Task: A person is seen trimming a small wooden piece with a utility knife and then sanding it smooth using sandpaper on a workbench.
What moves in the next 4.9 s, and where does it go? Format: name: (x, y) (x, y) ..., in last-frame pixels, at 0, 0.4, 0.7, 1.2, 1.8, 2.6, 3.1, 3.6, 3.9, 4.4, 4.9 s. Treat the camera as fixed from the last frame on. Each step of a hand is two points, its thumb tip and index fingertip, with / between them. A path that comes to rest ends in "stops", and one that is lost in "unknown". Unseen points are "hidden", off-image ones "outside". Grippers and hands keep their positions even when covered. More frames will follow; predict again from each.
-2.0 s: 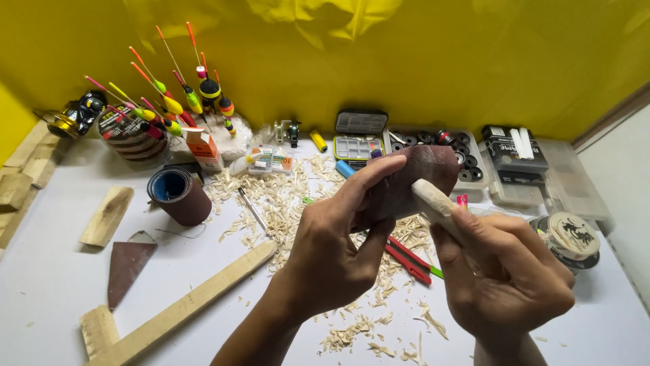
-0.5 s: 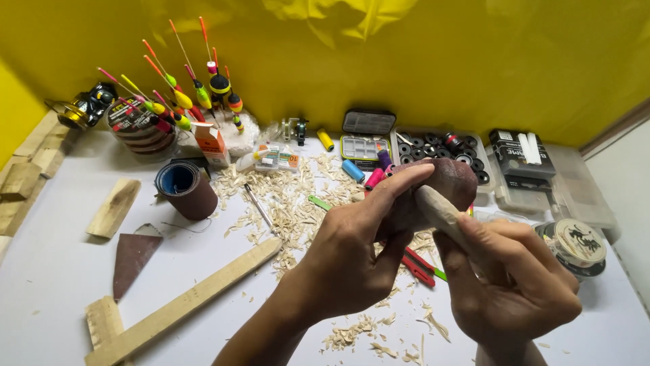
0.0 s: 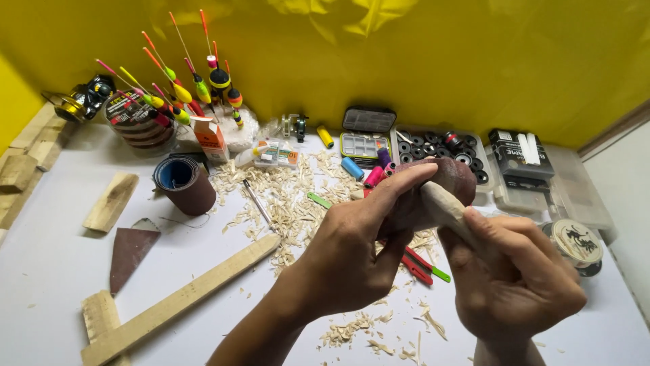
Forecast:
small carved wooden piece: (454, 212) (419, 241) (444, 221) (448, 224) (451, 223) (444, 231) (442, 232) (432, 242) (427, 238) (421, 240) (436, 244)
left hand: (402, 231)/(428, 169) (381, 238)/(423, 164) (393, 234)/(426, 168) (398, 235)/(428, 169) (398, 235)/(431, 171) (409, 235)/(428, 169) (404, 234)/(432, 169) (407, 235)/(433, 170) (409, 231)/(430, 166) (401, 230)/(429, 165) (410, 233)/(430, 166)
right hand: (446, 235)/(463, 221) (418, 252)/(433, 240) (440, 245)/(455, 230) (439, 247)/(460, 232) (450, 238)/(468, 227) (452, 240)/(469, 228) (451, 243)/(465, 229) (448, 251)/(459, 232) (441, 248)/(452, 234) (437, 249)/(450, 234) (444, 247)/(461, 228)

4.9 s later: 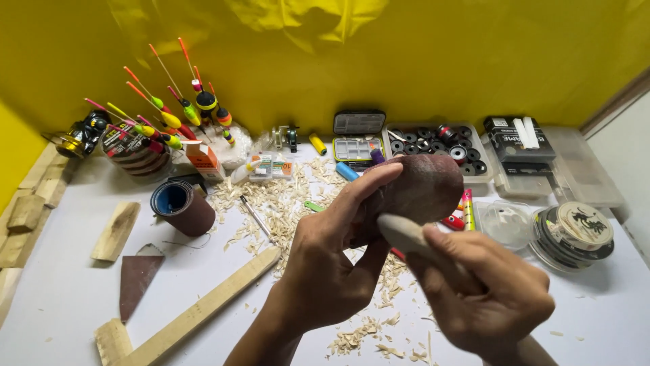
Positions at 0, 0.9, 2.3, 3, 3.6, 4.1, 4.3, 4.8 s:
curved sheet of maroon sandpaper: (410, 193) (403, 191) (368, 176) (373, 183) (370, 186) (379, 188) stops
small carved wooden piece: (418, 245) (429, 228) (442, 199) (400, 222) (404, 213) (407, 213) (416, 205) (418, 201)
left hand: (388, 238)/(397, 170) (390, 235)/(395, 173) (359, 217)/(353, 148) (383, 212)/(360, 154) (366, 206)/(366, 161) (368, 212)/(381, 164) stops
right hand: (427, 247)/(442, 227) (426, 242)/(443, 226) (454, 215)/(452, 181) (411, 235)/(414, 255) (411, 218)/(405, 197) (399, 221)/(413, 188) (408, 217)/(419, 183) (409, 215)/(424, 181)

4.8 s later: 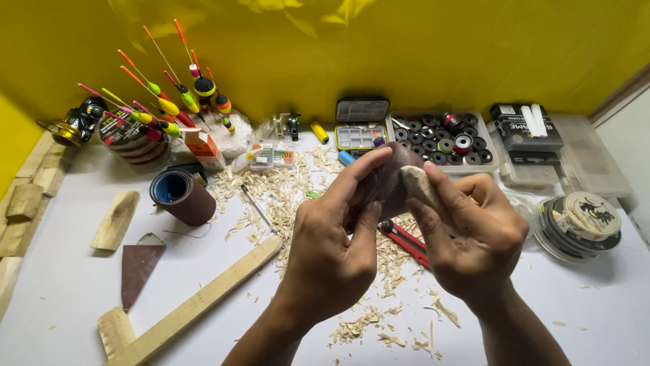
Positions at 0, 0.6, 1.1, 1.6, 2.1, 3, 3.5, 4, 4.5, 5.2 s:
small carved wooden piece: (424, 193) (416, 200) (419, 199) (422, 196) (421, 200) (403, 212) (427, 204) (399, 230) (400, 230) (419, 205)
left hand: (376, 207)/(390, 153) (374, 206)/(388, 154) (371, 206)/(386, 151) (370, 206)/(383, 153) (374, 209)/(389, 155) (372, 207)/(383, 153) (373, 207)/(383, 152) (373, 228)/(389, 148) stops
right hand: (414, 207)/(430, 172) (407, 214)/(424, 176) (407, 214)/(424, 177) (411, 211)/(429, 174) (409, 214)/(430, 177) (402, 223)/(419, 187) (425, 214)/(450, 181) (403, 236)/(419, 198) (407, 231)/(424, 196) (416, 216)/(432, 184)

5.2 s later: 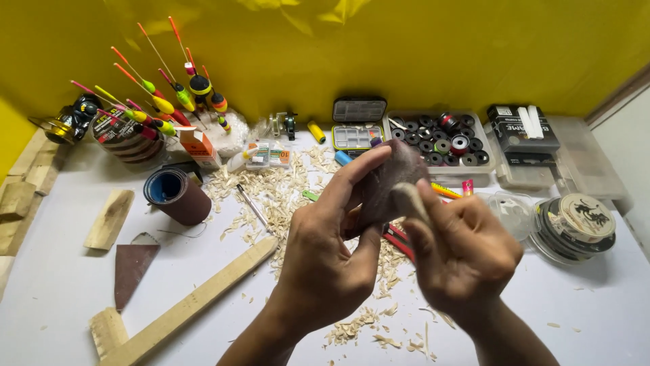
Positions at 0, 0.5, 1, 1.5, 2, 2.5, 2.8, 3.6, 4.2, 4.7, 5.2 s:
curved sheet of maroon sandpaper: (388, 184) (383, 183) (384, 184) (391, 185) (394, 186) (399, 185) (401, 184) (389, 185) (399, 190) (397, 188) (403, 187)
small carved wooden piece: (413, 206) (417, 197) (415, 196) (414, 211) (402, 218) (395, 222) (392, 227) (406, 200) (439, 187) (433, 231) (421, 238)
left hand: (368, 228)/(386, 151) (364, 225)/(383, 149) (365, 226)/(381, 150) (368, 238)/(389, 156) (370, 236)/(389, 153) (369, 238)/(396, 155) (368, 238)/(395, 155) (369, 235)/(395, 156) (377, 231)/(393, 154) (393, 236)/(391, 155) (410, 240)/(398, 161)
right hand: (410, 218)/(426, 185) (413, 213)/(423, 181) (409, 219)/(419, 184) (413, 227)/(426, 192) (406, 228)/(417, 192) (405, 227)/(412, 192) (402, 235)/(410, 200) (404, 226)/(411, 190) (439, 205)/(439, 174) (453, 215)/(433, 230) (436, 213)/(435, 253)

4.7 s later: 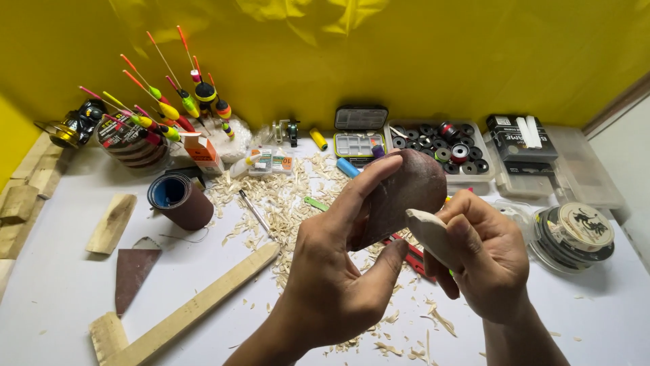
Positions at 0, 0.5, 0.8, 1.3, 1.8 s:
curved sheet of maroon sandpaper: (403, 194) (409, 194) (400, 191) (392, 187) (390, 189)
small carved wooden piece: (437, 238) (425, 244) (416, 237) (417, 231) (404, 219)
left hand: (399, 242)/(398, 162) (416, 245)/(404, 169) (407, 234)/(393, 167) (379, 214)/(385, 162) (366, 240)/(386, 163)
right hand: (457, 222)/(437, 237) (440, 220)/(438, 259) (432, 231)/(414, 247) (436, 218)/(420, 248) (408, 230)/(415, 215)

